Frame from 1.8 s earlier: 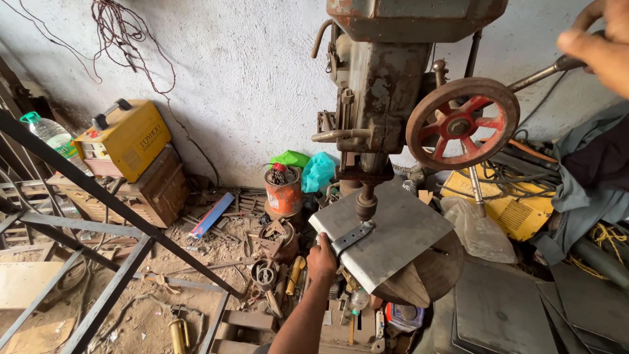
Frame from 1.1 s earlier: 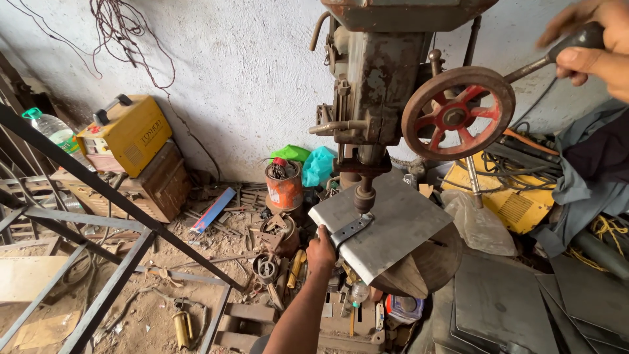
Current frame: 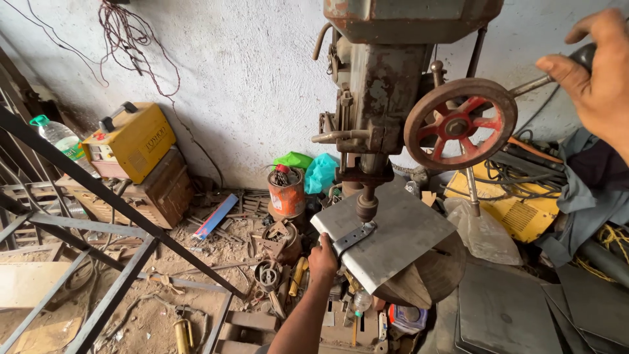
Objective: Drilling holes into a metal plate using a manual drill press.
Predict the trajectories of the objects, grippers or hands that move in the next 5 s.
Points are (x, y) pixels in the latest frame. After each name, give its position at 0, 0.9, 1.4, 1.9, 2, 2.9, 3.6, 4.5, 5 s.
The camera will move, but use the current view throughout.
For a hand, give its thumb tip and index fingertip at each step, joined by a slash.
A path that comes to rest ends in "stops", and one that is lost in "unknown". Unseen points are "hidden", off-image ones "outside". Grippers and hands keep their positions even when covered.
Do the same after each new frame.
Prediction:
spoked drill press feed lever: (533, 85) (531, 88) (531, 85) (532, 97) (530, 91) (529, 103) (514, 154) (478, 181) (474, 180)
right hand: (543, 70)/(580, 60) (563, 85)/(583, 76) (553, 82)/(562, 59) (548, 56)/(549, 57) (584, 43)/(567, 61) (608, 42)/(581, 73) (571, 150)/(544, 173) (462, 185)/(462, 203) (460, 187)/(464, 205)

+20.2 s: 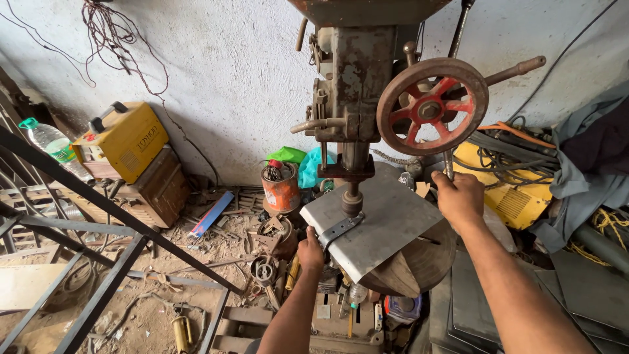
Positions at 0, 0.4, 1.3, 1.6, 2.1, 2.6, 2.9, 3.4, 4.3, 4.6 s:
spoked drill press feed lever: (448, 162) (448, 162) (448, 162) (447, 162) (448, 163) (448, 162) (448, 163) (447, 164) (453, 169) (487, 146)
right hand: (434, 173)/(441, 193) (434, 172)/(441, 189) (432, 171)/(440, 188) (432, 170)/(440, 188) (433, 172)/(441, 188) (433, 172)/(438, 195) (434, 173)/(439, 194) (432, 173)/(437, 195) (441, 179)/(449, 198) (483, 157)/(506, 140)

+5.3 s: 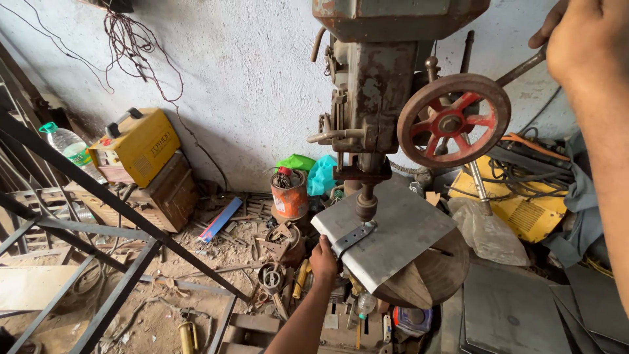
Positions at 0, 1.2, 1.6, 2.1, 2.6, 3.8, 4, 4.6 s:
spoked drill press feed lever: (521, 69) (521, 70) (523, 72) (527, 102) (484, 173) (472, 174) stops
right hand: outside/(554, 32) outside/(546, 21) outside/(547, 16) (559, 69)/(529, 92) (495, 183)/(498, 164) (458, 182)/(457, 196) stops

